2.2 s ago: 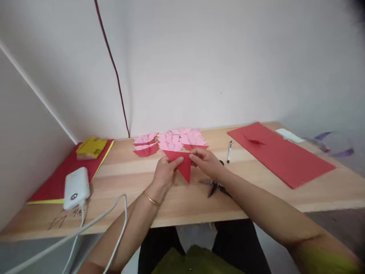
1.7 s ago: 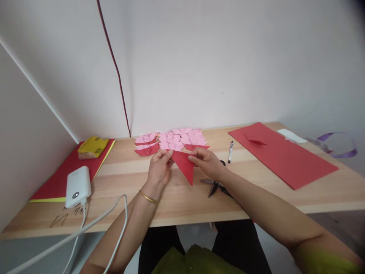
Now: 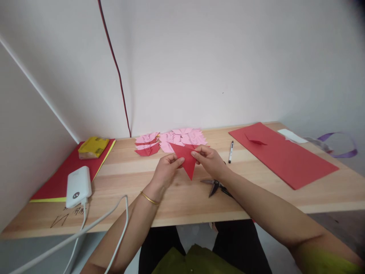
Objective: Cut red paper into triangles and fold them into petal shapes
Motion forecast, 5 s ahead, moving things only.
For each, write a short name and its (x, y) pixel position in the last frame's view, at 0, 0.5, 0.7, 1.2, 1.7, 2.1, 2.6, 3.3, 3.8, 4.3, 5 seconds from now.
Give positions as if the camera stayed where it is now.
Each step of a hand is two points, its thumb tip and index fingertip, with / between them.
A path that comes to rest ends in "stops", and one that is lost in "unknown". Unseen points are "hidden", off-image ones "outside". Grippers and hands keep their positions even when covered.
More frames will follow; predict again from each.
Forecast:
red paper triangle: (187, 158) (183, 158) (181, 162) (181, 160) (183, 159) (183, 158) (183, 158) (187, 166) (189, 160) (190, 158) (190, 164)
left hand: (186, 159)/(185, 160) (180, 158)/(181, 158) (179, 158)/(180, 156) (175, 149)/(181, 157) (183, 158)/(179, 162) (183, 158)/(178, 162) (183, 159)/(175, 161) (184, 167)/(182, 165) (185, 164)/(184, 159) (184, 162)/(185, 159) (184, 162)/(185, 165)
right hand: (192, 153)/(197, 157) (192, 156)/(190, 154) (192, 156)/(190, 157) (193, 155)/(191, 158) (192, 155)/(192, 157) (191, 154)/(191, 157) (192, 155)/(192, 157) (188, 165)/(187, 165) (192, 155)/(193, 156) (193, 153)/(193, 154) (190, 160)/(189, 161)

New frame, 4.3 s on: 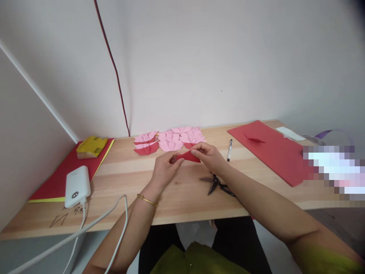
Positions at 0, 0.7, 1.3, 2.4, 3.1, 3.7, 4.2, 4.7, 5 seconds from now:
red paper triangle: (189, 157) (189, 162) (187, 159) (192, 165) (191, 159) (183, 152) stops
left hand: (183, 160)/(184, 157) (184, 161)/(184, 164) (184, 160)/(184, 160) (189, 163)/(185, 165) (192, 165)/(188, 166) (188, 160)/(186, 155) (188, 162)/(188, 155) (188, 162)/(188, 156) (184, 157)/(183, 154)
right hand: (192, 151)/(193, 153) (189, 158)/(188, 159) (190, 157)/(190, 161) (196, 154)/(202, 157) (188, 156)/(197, 162) (189, 156)/(189, 155) (193, 149)/(194, 156) (187, 159)/(184, 158) (188, 159)/(183, 156)

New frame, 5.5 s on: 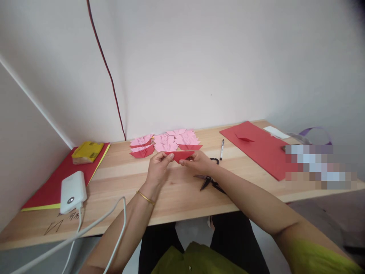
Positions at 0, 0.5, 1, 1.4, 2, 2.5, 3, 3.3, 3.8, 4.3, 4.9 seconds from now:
left hand: (173, 155)/(171, 159) (169, 151)/(172, 155) (179, 159)/(179, 158) (178, 159)/(176, 161) (178, 160)/(177, 160) (177, 159)/(174, 161) (180, 160)/(179, 159) (182, 162)/(183, 156) (181, 162)/(183, 158) (181, 162)/(183, 159) (181, 162)/(181, 156)
right hand: (181, 162)/(179, 162) (180, 162)/(179, 162) (182, 159)/(180, 159) (183, 156)/(185, 158) (184, 155)/(186, 157) (187, 150)/(185, 158) (183, 160)/(179, 155) (182, 161)/(178, 158) (183, 159)/(181, 160) (183, 158)/(181, 159) (182, 162)/(177, 158)

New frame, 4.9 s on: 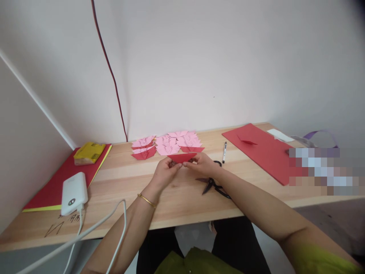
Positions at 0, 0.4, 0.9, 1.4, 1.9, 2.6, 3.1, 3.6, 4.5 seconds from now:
left hand: (183, 164)/(183, 158) (182, 163)/(181, 159) (171, 155)/(170, 157) (168, 154)/(169, 155) (180, 163)/(180, 161) (178, 162)/(177, 161) (178, 158)/(178, 164) (169, 153)/(170, 156) (177, 159)/(172, 163)
right hand: (184, 164)/(179, 161) (184, 164)/(179, 161) (184, 163)/(182, 163) (184, 162)/(183, 164) (186, 159)/(185, 160) (189, 152)/(187, 160) (185, 160)/(183, 161) (185, 160)/(184, 162) (195, 147)/(193, 147)

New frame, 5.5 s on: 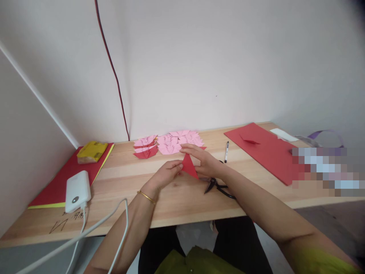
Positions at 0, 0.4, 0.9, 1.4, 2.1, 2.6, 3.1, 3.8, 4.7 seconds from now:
red paper triangle: (189, 166) (184, 162) (182, 162) (179, 152) (175, 156) (177, 157) (177, 159) (180, 158) (181, 158)
left hand: (186, 165)/(189, 169) (184, 164)/(186, 158) (179, 159)/(179, 160) (182, 157)/(180, 156) (182, 158)/(180, 153) (179, 157)/(183, 155) (182, 161)/(185, 159) (187, 164)/(187, 163) (189, 166)/(186, 168)
right hand: (188, 167)/(180, 152) (190, 157)/(189, 158) (187, 166)/(191, 168) (183, 160)/(185, 162) (184, 163)/(184, 162) (185, 159)/(190, 160) stops

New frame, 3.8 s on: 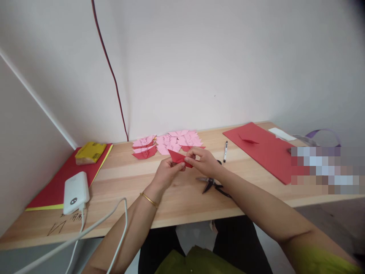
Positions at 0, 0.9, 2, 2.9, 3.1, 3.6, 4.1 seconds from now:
left hand: (186, 164)/(186, 163) (189, 166)/(186, 168) (191, 169)/(190, 164) (183, 163)/(183, 167) (182, 163)/(182, 167) (181, 160)/(175, 158) (180, 161)/(183, 156)

